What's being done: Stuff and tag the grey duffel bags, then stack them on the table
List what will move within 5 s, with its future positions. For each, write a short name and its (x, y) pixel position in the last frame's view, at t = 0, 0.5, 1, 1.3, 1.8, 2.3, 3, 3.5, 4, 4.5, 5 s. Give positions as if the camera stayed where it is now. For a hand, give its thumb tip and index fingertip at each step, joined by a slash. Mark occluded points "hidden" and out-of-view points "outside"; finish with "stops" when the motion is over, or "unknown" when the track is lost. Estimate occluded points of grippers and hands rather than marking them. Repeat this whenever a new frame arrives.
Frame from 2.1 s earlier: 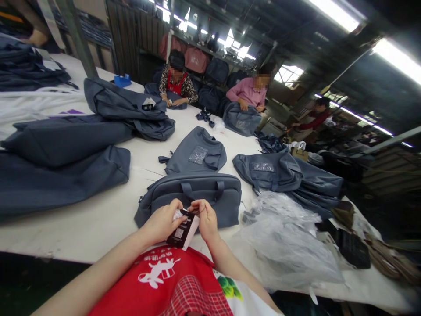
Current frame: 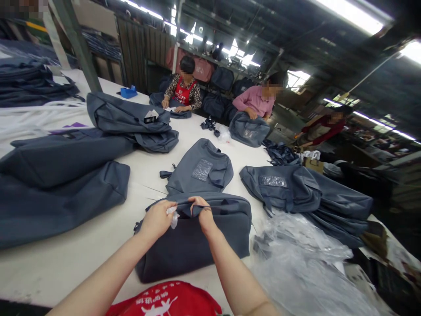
bunch of black and white hang tags: hidden (182, 229) (179, 232) (178, 235) (184, 235) (184, 233) (190, 236) (193, 240) (193, 239) (189, 241) (198, 234)
small white cloth: (173, 217) (177, 221) (180, 225) (161, 236) (163, 236) (158, 235) (171, 248) (174, 241) (169, 242) (144, 220) (122, 201)
left hand: (174, 211)/(177, 208) (181, 220)/(190, 213) (179, 215)/(186, 210) (185, 208)/(185, 213) (178, 213)/(185, 209) (179, 216)/(185, 217) (180, 219)/(186, 218) (183, 221)/(188, 221) (185, 219)/(185, 224) (180, 216)/(185, 215) (129, 191)/(128, 191)
right hand: (197, 200)/(191, 201) (194, 205)/(190, 203) (196, 217)/(196, 221) (199, 236)/(197, 243) (193, 257)/(188, 236) (203, 259)/(200, 235) (175, 300)/(174, 260) (178, 275)/(175, 248) (204, 244)/(196, 246) (195, 245)/(193, 240) (203, 242)/(200, 241)

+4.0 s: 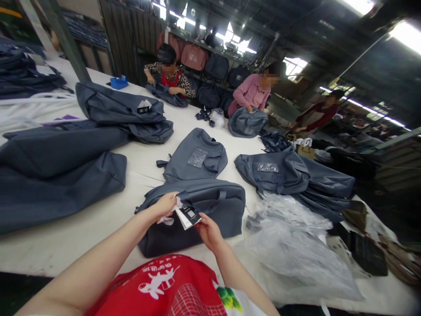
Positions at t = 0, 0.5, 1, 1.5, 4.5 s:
grey duffel bag: (196, 156) (196, 156) (196, 156) (196, 156) (221, 207)
bunch of black and white hang tags: (189, 216) (186, 218) (194, 212) (179, 215) (179, 215)
small white cloth: (167, 218) (143, 200) (121, 184) (95, 210) (149, 224)
left hand: (181, 198)/(181, 203) (176, 196)/(181, 195) (127, 175)/(126, 176) (108, 193)/(106, 199) (162, 206)/(160, 207)
right hand: (198, 218)/(192, 220) (190, 219)/(189, 216) (198, 217)/(196, 217) (202, 229)/(202, 229) (211, 182)/(211, 191)

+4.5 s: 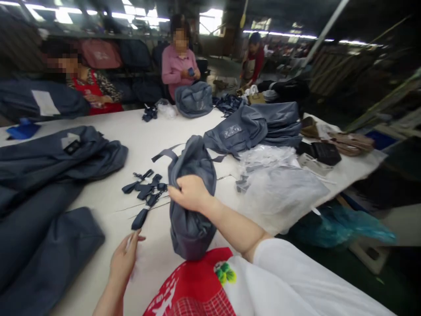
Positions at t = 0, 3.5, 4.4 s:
grey duffel bag: (193, 200) (171, 201) (171, 201)
bunch of black and white hang tags: hidden (223, 248) (232, 230)
small white cloth: (135, 263) (211, 250) (211, 245)
left hand: (137, 238)/(140, 238) (223, 253)/(218, 224) (223, 219)/(214, 209)
right hand: (164, 188)/(173, 193) (234, 237)/(237, 239) (233, 192)/(232, 200)

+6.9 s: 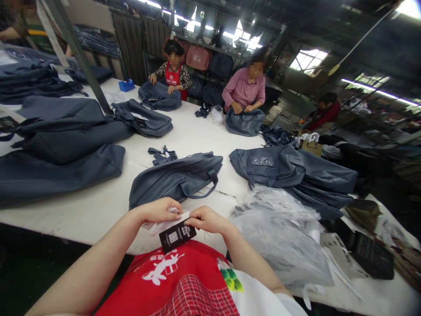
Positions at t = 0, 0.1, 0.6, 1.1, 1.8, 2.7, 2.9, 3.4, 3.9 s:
bunch of black and white hang tags: (177, 234) (177, 232) (180, 219) (170, 226) (146, 229) (170, 203) (169, 206) (170, 201) (190, 204)
small white cloth: (155, 226) (155, 226) hidden hidden hidden hidden hidden (161, 182) (165, 189)
left hand: (181, 217)/(181, 218) (182, 217)/(182, 218) (177, 208)/(181, 204) (183, 212)/(180, 204) (163, 197)/(162, 209) (180, 178)/(186, 180) (183, 177)/(185, 182) (181, 170)/(178, 174) (183, 173)/(181, 181)
right hand: (186, 221)/(195, 229) (186, 221)/(195, 228) (187, 217)/(191, 222) (183, 217)/(186, 224) (176, 190)/(172, 196) (187, 177)/(183, 173) (184, 174)/(185, 178) (196, 171)/(191, 177) (171, 193)/(169, 190)

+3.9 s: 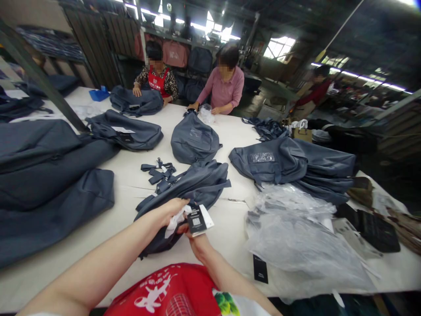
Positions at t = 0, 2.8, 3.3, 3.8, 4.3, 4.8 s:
grey duffel bag: (184, 197) (113, 113) stops
grey duffel bag: (195, 140) (192, 136) (194, 143) (202, 154) (202, 204) (204, 222)
bunch of black and white hang tags: (199, 219) (127, 117) stops
bundled grey shoulder strap: hidden (127, 170) (130, 174) (124, 189) (124, 194) (124, 194)
left hand: (192, 198)/(192, 207) (136, 211)/(143, 203) (129, 169)/(131, 161) (138, 182)/(140, 173) (187, 200)/(184, 197) (191, 207)/(192, 206)
right hand: (185, 229)/(179, 222) (202, 150)/(200, 155) (204, 164)/(203, 167) (222, 164)/(222, 169) (165, 244)/(173, 240) (161, 282)/(164, 275)

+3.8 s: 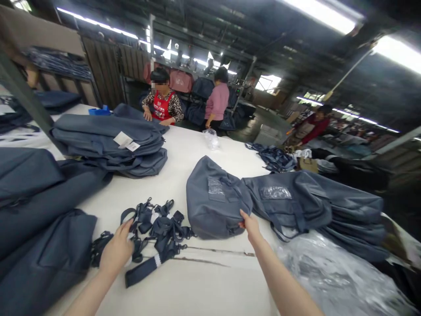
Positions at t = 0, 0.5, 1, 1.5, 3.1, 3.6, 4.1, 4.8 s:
grey duffel bag: (217, 200) outside outside outside outside stops
left hand: (126, 239)/(131, 222) (207, 305)/(198, 287) outside outside outside outside unknown
right hand: (240, 211)/(240, 219) outside outside outside unknown

